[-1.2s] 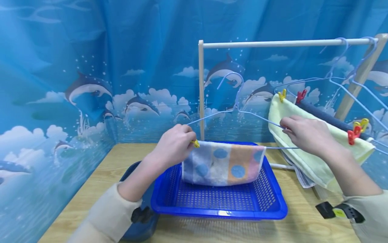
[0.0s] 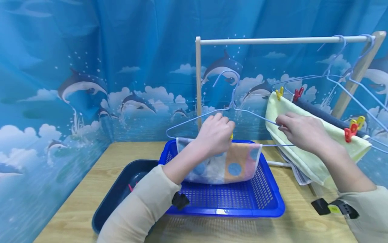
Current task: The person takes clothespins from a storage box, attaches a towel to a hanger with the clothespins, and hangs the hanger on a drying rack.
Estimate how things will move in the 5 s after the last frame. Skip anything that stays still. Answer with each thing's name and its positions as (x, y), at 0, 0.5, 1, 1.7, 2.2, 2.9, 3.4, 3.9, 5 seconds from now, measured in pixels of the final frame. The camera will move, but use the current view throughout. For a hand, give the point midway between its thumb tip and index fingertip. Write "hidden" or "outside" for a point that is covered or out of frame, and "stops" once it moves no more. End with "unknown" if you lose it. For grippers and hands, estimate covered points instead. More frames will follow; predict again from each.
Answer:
striped towel with blue dots: (221, 164) (220, 166) (221, 169) (218, 160) (217, 161) (215, 154) (218, 165) (218, 158) (218, 158)
yellow clothespin: (232, 136) (244, 141) (252, 143) hidden hidden (253, 136) (252, 139) stops
left hand: (227, 134) (249, 141) (253, 143) (256, 144) (256, 144) (253, 146) (233, 148) (198, 149) (146, 151)

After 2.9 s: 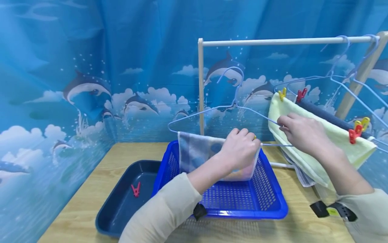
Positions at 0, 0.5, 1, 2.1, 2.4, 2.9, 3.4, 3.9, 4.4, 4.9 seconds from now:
striped towel with blue dots: (217, 155) (221, 166) (220, 159) stops
left hand: (255, 147) (235, 149) (200, 150) (149, 151) (142, 151) (144, 155) (146, 165) (146, 171) (147, 175) (142, 180)

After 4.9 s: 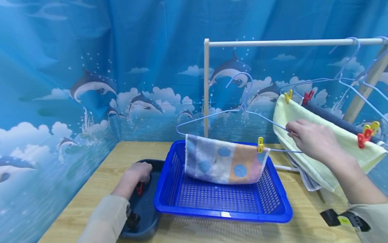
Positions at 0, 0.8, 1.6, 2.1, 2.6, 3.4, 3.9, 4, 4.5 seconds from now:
striped towel with blue dots: (225, 161) (225, 162) (225, 164) (225, 164) (224, 159) (221, 154) (220, 156) stops
red clothespin: (139, 189) (140, 185) hidden hidden (153, 155) (161, 138) (172, 134) hidden hidden
left hand: (145, 179) (148, 177) (152, 167) (153, 160) (155, 154) (163, 138) (176, 131) (179, 131) (186, 131)

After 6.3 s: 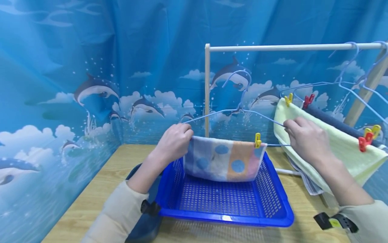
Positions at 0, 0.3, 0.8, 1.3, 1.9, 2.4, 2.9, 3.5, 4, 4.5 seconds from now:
light blue wire hanger: (239, 109) (240, 109) (250, 102) (280, 84) (317, 75) (347, 62) (340, 62) (347, 56) (350, 58) hidden
striped towel with blue dots: (222, 159) (223, 161) (229, 156) (243, 146) (265, 143) (281, 129) (284, 130) (295, 131) (300, 134) hidden
yellow clothespin: (258, 140) (259, 144) (267, 140) (289, 131) (322, 128) (341, 120) (339, 117) (350, 109) (358, 110) hidden
red clothespin: hidden (191, 139) (196, 126) (214, 106) (240, 97) (263, 77) (262, 81) (270, 79) (278, 82) hidden
left hand: (189, 137) (190, 137) (192, 128) (192, 127) (202, 126) (210, 127) stops
right hand: (286, 128) (287, 133) (299, 127) (332, 122) (376, 116) outside outside outside outside unknown

